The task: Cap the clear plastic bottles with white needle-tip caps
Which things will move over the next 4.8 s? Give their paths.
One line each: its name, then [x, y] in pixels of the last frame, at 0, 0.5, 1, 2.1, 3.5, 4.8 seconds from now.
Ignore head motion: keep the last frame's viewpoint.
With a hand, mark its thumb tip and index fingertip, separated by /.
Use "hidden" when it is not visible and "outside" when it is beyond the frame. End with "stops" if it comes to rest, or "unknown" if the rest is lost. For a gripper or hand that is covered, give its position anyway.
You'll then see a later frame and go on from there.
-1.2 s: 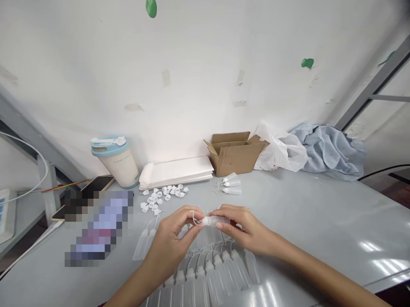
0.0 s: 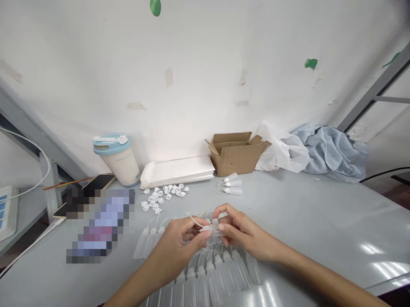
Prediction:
clear plastic bottle: [218, 229] [217, 228] [214, 231] [216, 233] [230, 193] [234, 186]
white needle-tip cap: [208, 229] [206, 229] [205, 231] [207, 235] [222, 193] [227, 186]
left hand: [211, 231]/[213, 234] [211, 233]/[213, 233] [212, 232]/[211, 258] [206, 240]/[210, 257] [151, 208]/[158, 208] [153, 206]/[158, 206]
right hand: [217, 225]/[214, 222] [218, 222]/[216, 236] [218, 223]/[216, 237] [217, 234]/[227, 247] [230, 194]/[226, 194] [240, 192]/[233, 189]

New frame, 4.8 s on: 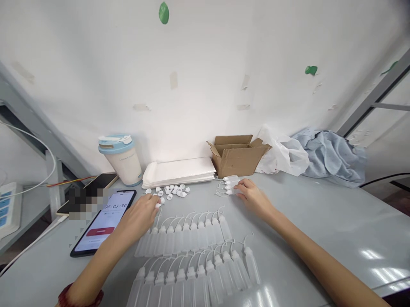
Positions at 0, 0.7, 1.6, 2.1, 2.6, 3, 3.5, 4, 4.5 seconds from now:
clear plastic bottle: [225, 229] [224, 227] [225, 218] [216, 231] [217, 242] [216, 248] [212, 243] [214, 237] [212, 232]
white needle-tip cap: hidden [163, 197] [186, 210] [205, 221] [207, 227] [206, 227] [203, 225] [203, 222] [202, 220]
left hand: [155, 206]/[160, 206] [165, 197]/[165, 195] [190, 212]/[191, 206] [207, 222]/[208, 217] [210, 226]/[210, 223] [208, 227]/[214, 226] [205, 224]/[205, 219] [204, 223]/[203, 214] [204, 222]/[203, 217]
right hand: [241, 193]/[233, 191] [228, 228]/[234, 235] [224, 220]/[229, 222] [215, 241]/[220, 240] [213, 240]/[213, 245] [218, 237]/[209, 249] [215, 258]/[208, 245] [218, 237]/[209, 232] [216, 234]/[209, 234]

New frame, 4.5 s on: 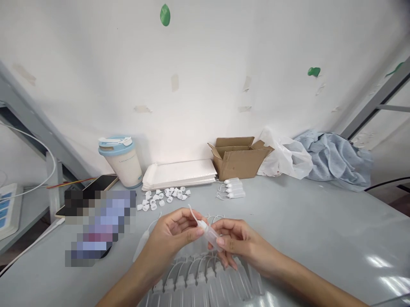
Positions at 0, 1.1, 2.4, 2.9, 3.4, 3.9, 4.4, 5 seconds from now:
clear plastic bottle: [213, 238] [217, 227] [219, 234] [219, 234] [221, 239] [217, 228] [219, 225] [219, 229]
white needle-tip cap: [202, 225] [202, 227] [209, 235] [206, 236] [213, 242] [210, 230] [209, 229] [207, 233]
left hand: [205, 227]/[203, 222] [205, 226]/[203, 238] [204, 243]/[212, 242] [211, 236]/[215, 244] [210, 248]/[213, 256] [207, 235]/[210, 239] [209, 232]/[205, 253] [201, 238]/[206, 237]
right hand: [217, 241]/[209, 239] [216, 233]/[214, 225] [219, 224]/[221, 240] [220, 236]/[213, 229] [220, 226]/[232, 245] [219, 223]/[216, 232] [221, 222]/[216, 226] [219, 227]/[214, 229]

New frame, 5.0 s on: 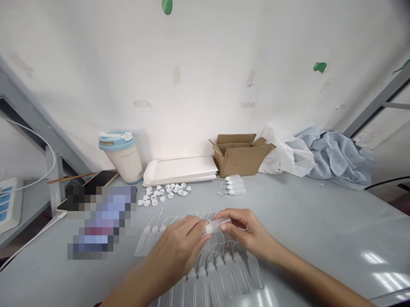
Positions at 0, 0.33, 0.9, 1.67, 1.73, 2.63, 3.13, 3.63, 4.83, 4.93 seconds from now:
clear plastic bottle: [220, 224] [236, 198] [240, 198] stops
white needle-tip cap: [209, 229] [226, 199] [233, 198] stops
clear plastic bottle: [254, 270] [254, 270] [254, 270] [257, 271] [257, 267] [221, 230] [223, 225] [220, 229] [223, 236] [221, 234]
white needle-tip cap: hidden hidden [161, 200] [169, 200] [169, 199] [205, 224] [208, 225] [210, 227] [211, 235] [211, 234]
left hand: [202, 233]/[207, 233] [164, 200]/[167, 196] [162, 200]/[167, 199] [170, 201]/[173, 198] [170, 200]/[173, 197] [205, 225]/[209, 221] [205, 225]/[212, 225] [208, 226]/[211, 235] [208, 240]/[214, 242] [208, 238]/[211, 240]
right hand: [220, 223]/[215, 225] [235, 200]/[233, 197] [246, 197]/[244, 198] [257, 265]/[279, 271] [257, 261]/[279, 267] [219, 236]/[215, 246] [219, 228]/[212, 215] [217, 222]/[217, 220] [218, 221]/[217, 225] [217, 223]/[216, 225]

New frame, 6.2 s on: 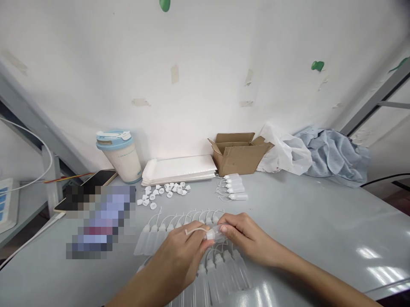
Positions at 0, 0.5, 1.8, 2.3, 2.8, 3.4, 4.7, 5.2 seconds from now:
clear plastic bottle: [220, 231] [220, 231] [238, 192] stops
white needle-tip cap: [210, 235] [213, 235] [231, 192] stops
clear plastic bottle: [243, 271] [243, 271] [243, 271] [243, 271] [243, 271] [244, 269] [219, 234] [224, 228]
white needle-tip cap: hidden hidden [154, 205] [155, 204] [161, 199] [186, 211] [211, 230] [209, 227]
left hand: [207, 239]/[211, 249] [212, 238]/[206, 264] [150, 206]/[158, 206] [153, 204]/[159, 204] [164, 201]/[161, 200] [190, 214]/[189, 212] [210, 233]/[218, 226] [207, 230]/[215, 228]
right hand: [219, 223]/[226, 240] [225, 228]/[215, 230] [240, 183]/[235, 179] [244, 181]/[236, 176] [235, 195]/[235, 200] [246, 260]/[265, 266] [215, 244]/[219, 244] [219, 228]/[213, 227]

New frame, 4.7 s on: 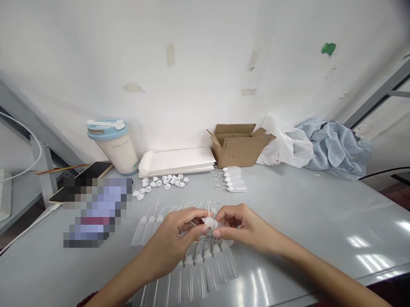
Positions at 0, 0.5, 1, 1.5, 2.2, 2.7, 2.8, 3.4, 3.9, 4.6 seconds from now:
white needle-tip cap: [208, 222] [206, 219] [209, 223] [208, 226] [208, 229] [210, 231] [210, 231] [205, 224] stops
left hand: [207, 224]/[216, 217] [205, 222]/[212, 220] [205, 221]/[210, 232] [206, 230]/[215, 229] [212, 233]/[207, 248] [210, 234]/[212, 240] [211, 233]/[206, 251] [203, 228]/[203, 240] [204, 230]/[200, 241] [204, 233]/[199, 243]
right hand: [212, 235]/[217, 235] [217, 220]/[211, 218] [218, 214]/[214, 217] [216, 218]/[214, 218] [217, 226]/[215, 221] [219, 224]/[216, 221] [218, 224]/[215, 221] [215, 223]/[216, 232] [213, 219]/[215, 230] [213, 219]/[216, 232]

